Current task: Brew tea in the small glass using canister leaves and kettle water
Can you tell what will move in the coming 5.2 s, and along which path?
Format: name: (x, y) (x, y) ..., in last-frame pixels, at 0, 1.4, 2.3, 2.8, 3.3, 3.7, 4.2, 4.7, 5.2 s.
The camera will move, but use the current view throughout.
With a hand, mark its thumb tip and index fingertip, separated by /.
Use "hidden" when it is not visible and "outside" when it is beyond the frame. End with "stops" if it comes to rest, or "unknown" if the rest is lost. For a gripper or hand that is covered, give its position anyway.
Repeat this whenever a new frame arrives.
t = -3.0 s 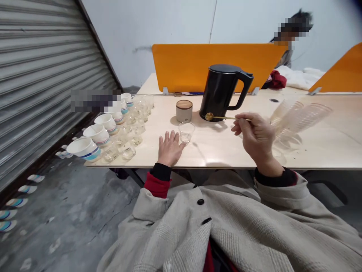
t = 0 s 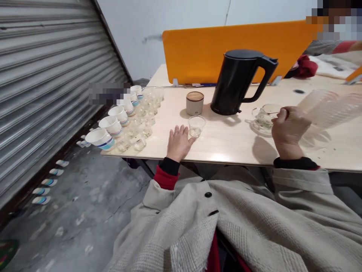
long gold spoon: (275, 113) (280, 118) stops
right hand: (281, 113)/(277, 114) (200, 140)/(201, 128) (203, 137)/(208, 126) stops

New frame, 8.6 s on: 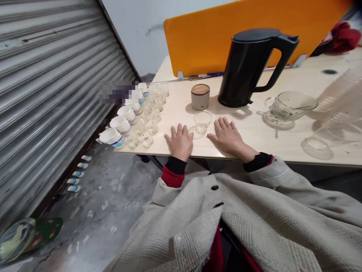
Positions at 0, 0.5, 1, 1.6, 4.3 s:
small clear plastic cup: (202, 122) (202, 122) (202, 122) (203, 123) (173, 89)
left hand: (191, 134)/(186, 126) (187, 129)/(183, 116) (180, 113)/(173, 99) (194, 119)/(187, 107) (188, 136)/(183, 129)
right hand: (208, 134)/(216, 121) (208, 134)/(216, 121) (207, 134)/(215, 122) (203, 134)/(212, 112) (167, 110)/(169, 98)

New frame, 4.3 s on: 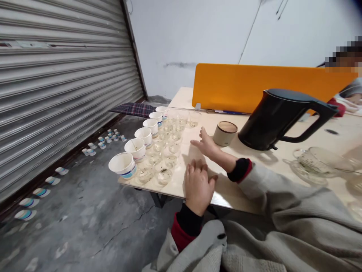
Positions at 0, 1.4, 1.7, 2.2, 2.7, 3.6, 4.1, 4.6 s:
small clear plastic cup: hidden outside (348, 195) (295, 178) (246, 159) (232, 155) stops
beige ceramic tea canister: (224, 136) (224, 136) (224, 136) (224, 136) (224, 136) (224, 136) (231, 134) (265, 177)
round wooden lid: (227, 127) (227, 127) (227, 127) (227, 127) (227, 127) (227, 127) (234, 126) (278, 169)
right hand: (191, 140)/(194, 128) outside outside (311, 189)/(308, 187) (251, 163)/(246, 166) (232, 130)/(235, 119) (228, 131)/(233, 122) (268, 181)/(272, 155)

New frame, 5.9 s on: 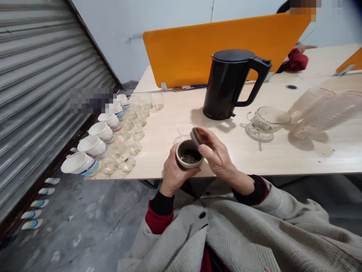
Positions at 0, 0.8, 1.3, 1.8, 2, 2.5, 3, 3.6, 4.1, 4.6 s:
long gold spoon: (277, 123) (277, 123) (280, 121) (240, 145) (214, 161) (202, 165) (202, 165) (202, 162) (203, 149) (210, 124)
beige ceramic tea canister: (189, 157) (188, 157) (189, 156) (191, 160) (192, 161) (194, 164) (194, 165) (194, 166) (190, 159) (189, 156)
round wooden lid: (199, 139) (234, 148) stops
left hand: (199, 167)/(181, 143) (196, 166)/(180, 142) (199, 167)/(180, 143) (201, 174)/(180, 145) (202, 175)/(182, 146) (203, 177)/(184, 148) (202, 177)/(183, 149) (203, 178)/(184, 150) (201, 172)/(179, 146) (199, 168)/(178, 144)
right hand: (199, 145)/(197, 127) (264, 137)/(277, 131) (282, 119)/(274, 120) unknown

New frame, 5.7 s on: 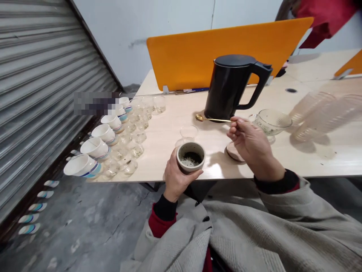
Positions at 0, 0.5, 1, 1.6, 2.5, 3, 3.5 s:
long gold spoon: (225, 120) (293, 123) (286, 126) (283, 128) stops
beige ceramic tea canister: (190, 159) (189, 160) (191, 160) (193, 161) (196, 160) (190, 105) (185, 113)
round wooden lid: (235, 152) (235, 152) (235, 152) (215, 152) (201, 153) (191, 93) (183, 104)
left hand: (200, 169)/(180, 147) (198, 169)/(178, 147) (200, 170)/(179, 147) (203, 173)/(182, 148) (205, 177)/(187, 147) (207, 179)/(194, 152) (205, 176)/(195, 153)
right hand: (237, 117)/(235, 119) (308, 127)/(304, 124) (282, 137)/(294, 129) (207, 164)/(204, 136) (194, 169)/(187, 140) (186, 107)/(186, 86) (180, 114)/(178, 101)

